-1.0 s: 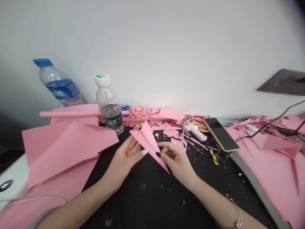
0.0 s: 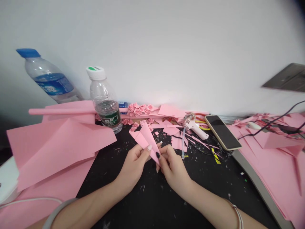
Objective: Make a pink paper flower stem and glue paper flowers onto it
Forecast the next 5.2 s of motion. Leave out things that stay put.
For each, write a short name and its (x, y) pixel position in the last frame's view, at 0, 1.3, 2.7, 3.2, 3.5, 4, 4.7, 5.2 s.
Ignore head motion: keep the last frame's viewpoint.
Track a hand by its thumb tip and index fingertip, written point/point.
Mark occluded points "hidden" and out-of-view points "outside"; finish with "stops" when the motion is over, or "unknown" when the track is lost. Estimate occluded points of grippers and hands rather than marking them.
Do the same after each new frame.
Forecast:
folded pink paper piece: (148, 142) (157, 154) (157, 154) (160, 145) (159, 148) (161, 148) (163, 145) (166, 147)
left hand: (153, 146)/(157, 144) (159, 155)/(158, 170) (159, 157)/(160, 174) (147, 147)/(150, 148) (147, 149)/(151, 146) (145, 148)/(150, 144) (144, 146)/(148, 140) (143, 148)/(148, 143)
right hand: (160, 156)/(159, 159) (165, 144)/(171, 151) (165, 144)/(171, 144) (167, 143)/(170, 149) (166, 149)/(165, 151) (169, 149)/(160, 148) (173, 147)/(168, 148) (173, 148)/(162, 141)

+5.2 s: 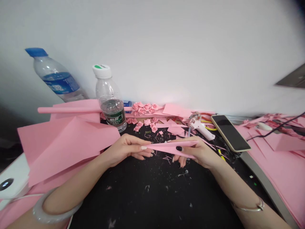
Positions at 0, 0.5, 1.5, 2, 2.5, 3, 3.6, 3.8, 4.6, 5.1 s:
folded pink paper piece: (172, 148) (174, 148) (173, 157) (177, 150) (173, 153) (173, 154) (169, 152) (178, 155) (184, 143) (185, 144)
left hand: (148, 148)/(152, 143) (146, 146)/(150, 143) (153, 166)/(149, 173) (163, 167)/(153, 178) (166, 168)/(163, 181) (166, 168)/(161, 185) (164, 164)/(157, 181) (168, 168)/(161, 183) (157, 150)/(159, 147) (157, 150)/(158, 147)
right hand: (179, 148)/(167, 141) (182, 147)/(175, 146) (181, 151)/(172, 155) (168, 152)/(174, 167) (165, 158)/(170, 177) (169, 153)/(179, 172) (176, 148)/(179, 167) (165, 158)/(173, 176) (181, 139)/(187, 157) (178, 141)/(183, 159)

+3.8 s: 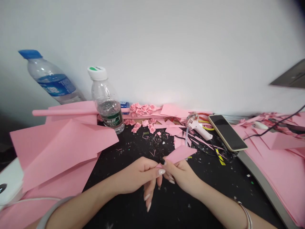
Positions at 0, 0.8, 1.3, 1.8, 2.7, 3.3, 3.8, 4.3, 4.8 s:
folded pink paper piece: (175, 156) (182, 144) (182, 145) (180, 147) (182, 144) (182, 144) (183, 144) (186, 144) (188, 146)
left hand: (166, 170)/(159, 185) (155, 152)/(156, 148) (154, 152)/(156, 148) (155, 154)/(156, 155) (153, 150)/(152, 153) (151, 153)/(151, 156) (152, 155)/(153, 158) (152, 149)/(153, 153) (151, 149)/(153, 153)
right hand: (163, 159)/(171, 177) (178, 140)/(184, 158) (176, 142)/(180, 160) (174, 144)/(177, 161) (176, 141)/(180, 158) (175, 142)/(179, 158) (175, 141)/(180, 158) (177, 141)/(180, 157) (177, 143)/(179, 160)

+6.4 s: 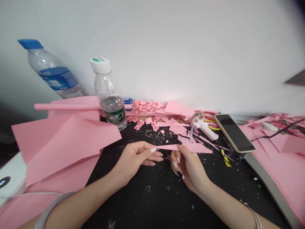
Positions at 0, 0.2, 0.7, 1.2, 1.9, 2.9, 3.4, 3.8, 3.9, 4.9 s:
folded pink paper piece: (185, 148) (182, 148) (182, 147) (183, 147) (186, 147) (191, 151) (189, 152) (194, 153) (195, 154) (197, 151)
left hand: (157, 147)/(158, 150) (155, 147)/(158, 148) (155, 149)/(160, 148) (156, 149)/(161, 150) (156, 150)/(158, 150) (165, 165)/(161, 175) (167, 176)/(159, 182) (164, 172)/(158, 176) (163, 173)/(156, 177) (167, 175)/(153, 177)
right hand: (177, 143)/(180, 161) (176, 144)/(180, 160) (178, 143)/(182, 158) (178, 143)/(182, 159) (180, 142)/(184, 159) (168, 158)/(172, 178) (165, 163)/(172, 183) (166, 160)/(172, 180) (166, 160)/(172, 181) (173, 156)/(178, 176)

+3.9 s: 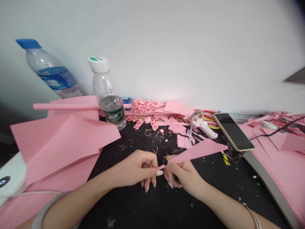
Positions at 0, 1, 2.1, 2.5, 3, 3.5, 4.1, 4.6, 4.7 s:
folded pink paper piece: (193, 152) (196, 149) (187, 150) (179, 143) (163, 128) (157, 127) (155, 128) stops
white hot glue gun: (200, 123) (200, 123) (200, 123) (200, 123) (199, 122) (207, 123) (191, 134) (183, 141) (183, 140)
left hand: (162, 171)/(155, 176) (166, 173)/(152, 176) (167, 173)/(162, 185) (164, 160)/(162, 170) (150, 144)/(149, 154) (145, 140)/(146, 146) (147, 141)/(146, 149) (150, 144)/(154, 144) (150, 144)/(154, 144)
right hand: (165, 159)/(171, 179) (172, 155)/(177, 174) (170, 157)/(179, 179) (172, 150)/(176, 171) (203, 131)/(206, 121) (209, 128)/(208, 120) (189, 142)/(193, 151) (181, 148)/(185, 156) (181, 147)/(185, 156)

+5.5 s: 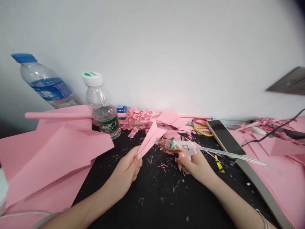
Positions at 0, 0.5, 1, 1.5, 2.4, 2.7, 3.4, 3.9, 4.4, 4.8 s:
white hot glue gun: (178, 147) (180, 145) (182, 142) (184, 140) (178, 147) (175, 151) (174, 153) (185, 142) (186, 141) (182, 145)
left hand: (144, 154)/(148, 152) (143, 154)/(148, 153) (143, 154)/(147, 154) (143, 153)/(147, 154) (143, 153)/(147, 154) (144, 153)/(147, 154) (144, 153)/(148, 153) (144, 153)/(147, 155) (145, 152)/(142, 162) (144, 153)/(142, 162)
right hand: (176, 155)/(180, 165) (178, 151)/(182, 166) (180, 149)/(183, 163) (181, 147)/(184, 162) (177, 156)/(181, 166) (176, 159)/(181, 171) (175, 161)/(181, 172) (181, 150)/(183, 163) (182, 148)/(182, 160) (178, 153)/(182, 164)

